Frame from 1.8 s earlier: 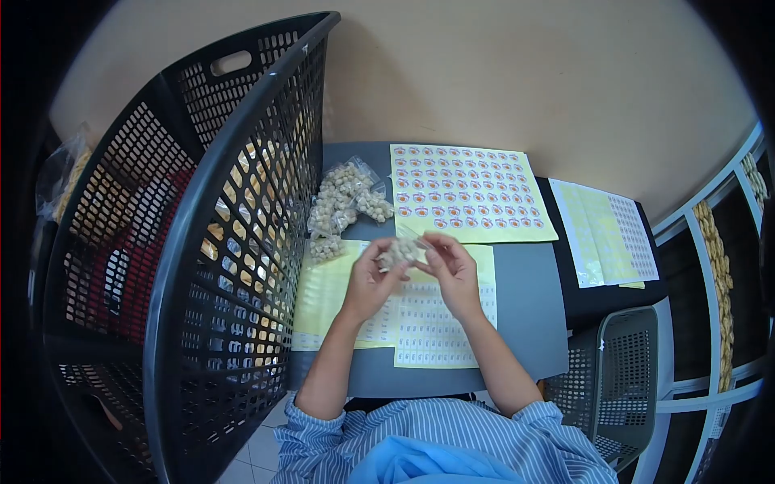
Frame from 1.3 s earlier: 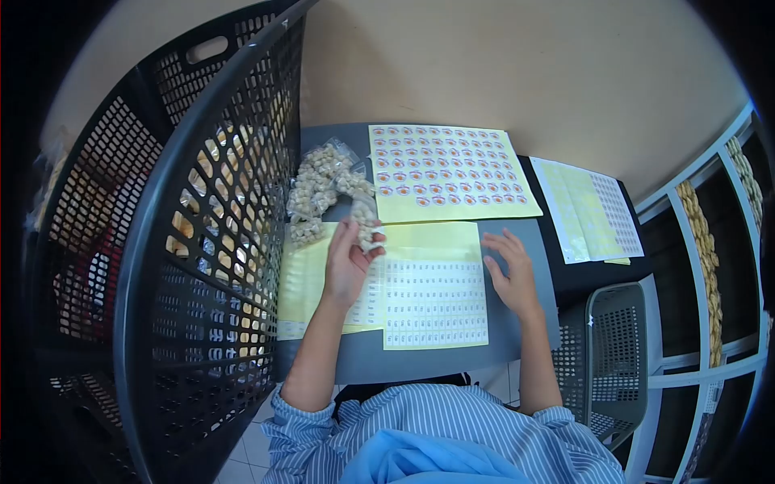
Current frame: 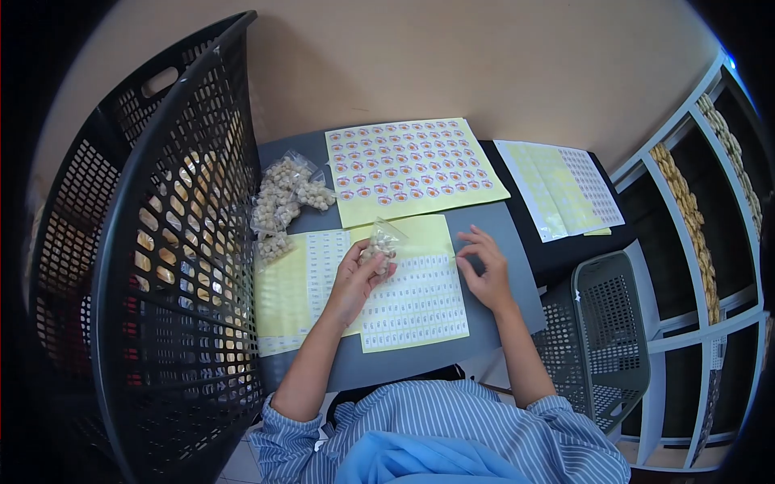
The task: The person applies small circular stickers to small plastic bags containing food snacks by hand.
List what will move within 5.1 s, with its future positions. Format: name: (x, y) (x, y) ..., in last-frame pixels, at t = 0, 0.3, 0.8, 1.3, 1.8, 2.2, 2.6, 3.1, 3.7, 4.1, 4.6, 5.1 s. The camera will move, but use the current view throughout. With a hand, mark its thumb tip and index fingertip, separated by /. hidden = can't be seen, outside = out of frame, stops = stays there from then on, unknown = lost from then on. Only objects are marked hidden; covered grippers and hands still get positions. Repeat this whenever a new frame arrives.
small clear bag of round snacks: (380, 250) (366, 244) (354, 248) (355, 252) (354, 256) (367, 255) (599, 298) hidden hidden hidden hidden hidden
small clear bag of round snacks: (309, 194) (309, 194) (309, 194) (309, 194) (309, 194) (309, 194) (309, 194) (309, 194) (313, 197) (360, 251) (367, 267) (369, 267)
left hand: (376, 251)/(381, 243) (366, 252)/(366, 235) (362, 246)/(358, 236) (370, 250)/(366, 243) (373, 257)/(363, 246) (381, 269)/(365, 241) (327, 240)/(311, 219) (314, 229)/(306, 222) (303, 232)/(304, 226) (348, 243)/(348, 241) (366, 257)/(340, 230) (365, 259)/(333, 217)
right hand: (463, 259)/(464, 254) (421, 243)/(421, 240) (378, 243)/(380, 240) (381, 245)/(380, 241) (377, 242)/(376, 205) (389, 244)/(393, 241) (601, 297)/(603, 298) (573, 237)/(583, 227) (320, 214)/(320, 189) (362, 252)/(370, 231) (370, 256)/(371, 250) (373, 257)/(372, 252)

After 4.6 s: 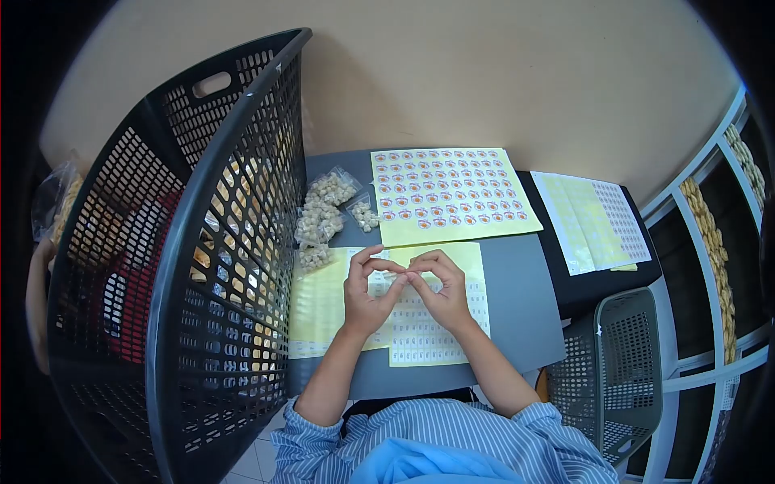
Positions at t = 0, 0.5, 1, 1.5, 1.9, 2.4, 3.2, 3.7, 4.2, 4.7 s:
small clear bag of round snacks: (403, 286) (406, 286) (407, 284) (405, 271) (416, 285) (418, 284) (398, 274) (397, 282) (401, 286) (536, 262)
left hand: (404, 276)/(382, 249) (403, 279)/(376, 236) (399, 278)/(373, 233) (396, 266)/(407, 259) (412, 276)/(422, 274) (415, 277)/(423, 274) (403, 275)/(403, 260) (407, 284)/(411, 270) (413, 290)/(413, 273) (397, 275)/(383, 244)
right hand: (408, 276)/(410, 271) (411, 277)/(411, 273) (415, 277)/(415, 276) (483, 270)/(481, 250) (479, 296)/(478, 278) (480, 292)/(481, 279) (425, 268)/(428, 264) (423, 277)/(422, 274) (420, 282)/(412, 258) (556, 264)/(564, 254)

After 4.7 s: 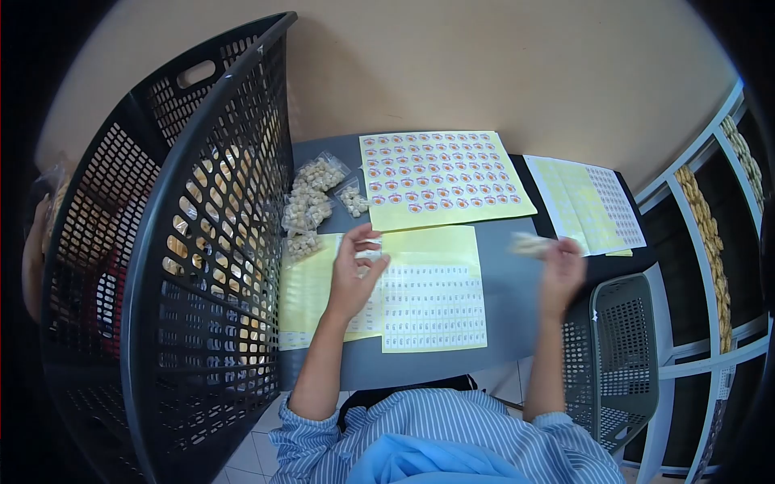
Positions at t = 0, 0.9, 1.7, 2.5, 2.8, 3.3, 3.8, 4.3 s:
small clear bag of round snacks: (352, 198) (352, 198) (396, 249) (408, 273) (406, 267) (395, 259) (402, 266) (404, 267)
left hand: (387, 261)/(372, 228) (321, 237)/(315, 230) (381, 249)/(380, 243) (399, 262)/(399, 262) (391, 255)/(398, 253) (388, 252)/(399, 249) (399, 258)/(410, 258) (401, 258)/(411, 260)
right hand: (552, 248)/(559, 238) (460, 212)/(466, 198) (388, 269)/(407, 221) (411, 261)/(413, 257) (415, 257)/(412, 251) (474, 263)/(473, 244) (465, 279)/(466, 262) (468, 277)/(469, 265)

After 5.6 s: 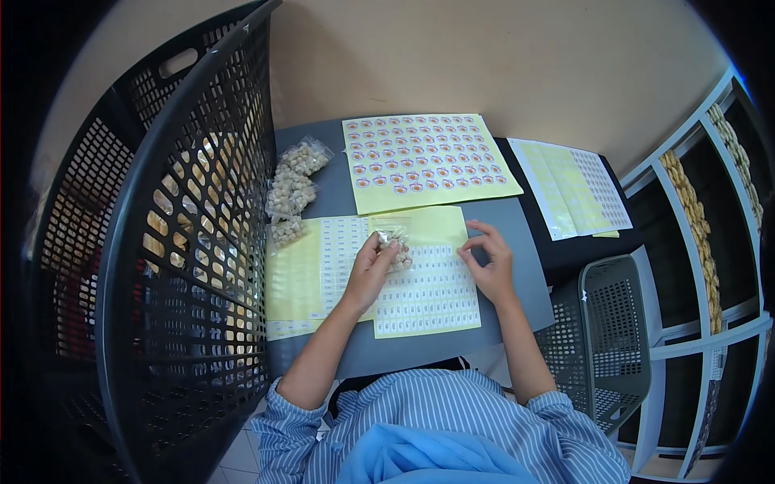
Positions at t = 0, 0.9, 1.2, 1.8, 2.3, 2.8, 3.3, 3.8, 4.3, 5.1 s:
small clear bag of round snacks: (394, 249) (370, 235) (373, 238) (381, 244) (565, 237) hidden hidden hidden hidden hidden
small clear bag of round snacks: (306, 157) (306, 157) (306, 157) (306, 157) (306, 157) (306, 157) (306, 157) (306, 157) (307, 153) (402, 247)
left hand: (394, 243)/(402, 239) (371, 230)/(372, 223) (379, 235)/(377, 223) (392, 242)/(387, 228) (373, 238)/(358, 203) (289, 208)/(287, 200) (377, 257)/(374, 250) (338, 231)/(334, 225) (328, 226)/(321, 214) (396, 237)/(398, 232)
right hand: (462, 252)/(466, 248) (405, 221)/(405, 215) (403, 230)/(404, 227) (405, 238)/(405, 229) (574, 245)/(598, 232) (592, 330)/(600, 324) (420, 189)/(416, 171) (331, 158)/(330, 145) (331, 157)/(334, 155) (416, 239)/(418, 238)

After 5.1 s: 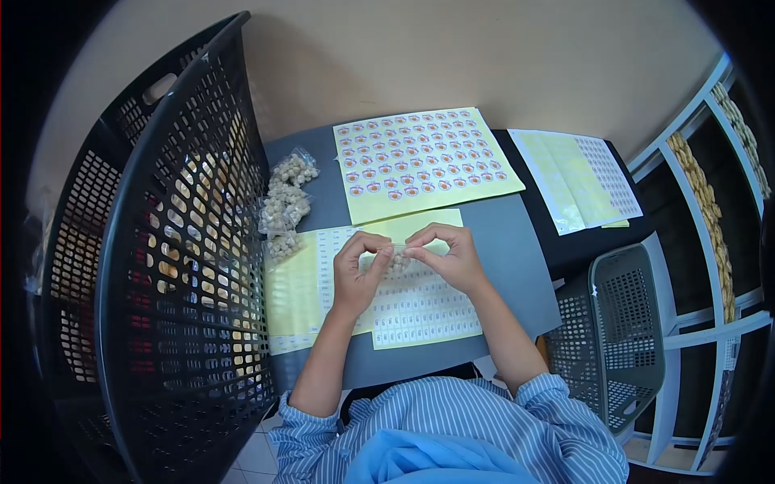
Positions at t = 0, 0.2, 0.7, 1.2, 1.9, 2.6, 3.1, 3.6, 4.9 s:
small clear bag of round snacks: (395, 260) (398, 247) (383, 247) (388, 247) (390, 250) (391, 250) (391, 250) (397, 248) (370, 257)
left hand: (389, 250)/(391, 244) (395, 256)/(392, 238) (367, 244)/(386, 242) (374, 245)/(390, 245) stops
right hand: (410, 251)/(412, 249) (417, 244)/(415, 234) (451, 263)/(447, 244) (450, 264)/(448, 248) (453, 261)/(450, 247) (452, 261)/(450, 248) (454, 261)/(453, 258) (450, 245)/(452, 227) (394, 254)/(399, 247)

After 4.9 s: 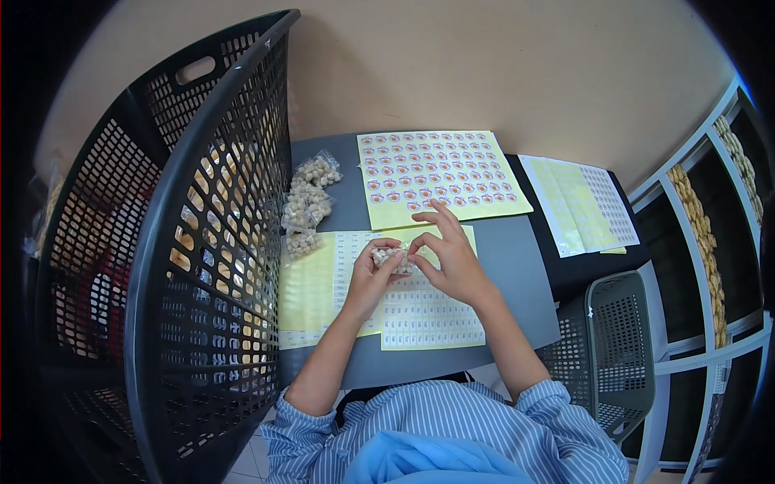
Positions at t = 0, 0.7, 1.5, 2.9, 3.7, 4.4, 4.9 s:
small clear bag of round snacks: (392, 259) (604, 282) hidden hidden hidden hidden hidden
small clear bag of round snacks: (304, 213) (304, 213) (345, 224) (400, 252) (404, 256) (408, 259) (410, 265)
left hand: (398, 252)/(398, 245) (348, 235)/(330, 217) (339, 233)/(327, 218) (395, 252)/(398, 242) unknown
right hand: (415, 258)/(420, 252) (609, 295)/(625, 285) (546, 231)/(554, 221) (459, 273)/(458, 255) (458, 270)/(457, 261) (461, 259)/(462, 257) (434, 264)/(436, 262)

